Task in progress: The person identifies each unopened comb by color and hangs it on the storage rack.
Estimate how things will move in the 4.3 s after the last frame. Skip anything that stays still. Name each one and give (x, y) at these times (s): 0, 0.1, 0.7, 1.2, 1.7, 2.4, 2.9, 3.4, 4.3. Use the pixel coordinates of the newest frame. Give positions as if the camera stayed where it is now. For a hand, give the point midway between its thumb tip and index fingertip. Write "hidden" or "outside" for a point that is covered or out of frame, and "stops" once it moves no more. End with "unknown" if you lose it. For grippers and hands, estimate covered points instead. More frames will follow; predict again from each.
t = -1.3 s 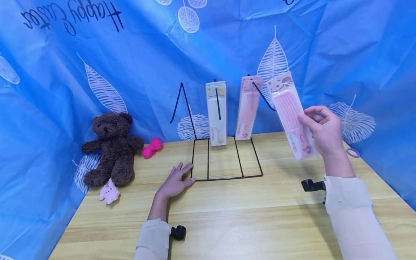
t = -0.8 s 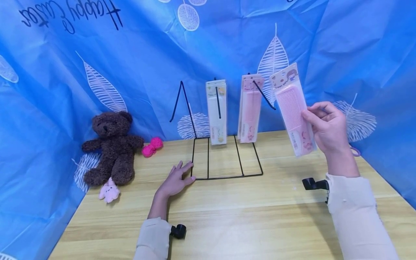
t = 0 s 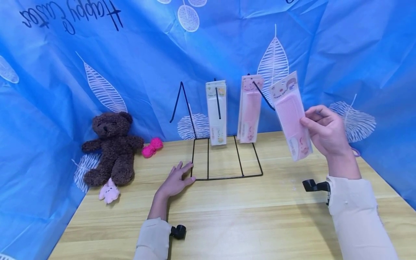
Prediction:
packaged pink comb: (291, 116) (291, 119) (286, 129) (287, 134) (283, 132) (271, 130) (261, 123) (255, 116) (253, 110)
right hand: (307, 117) (306, 119) (301, 130) (302, 133) (297, 132) (282, 129) (270, 122) (264, 115) (261, 110)

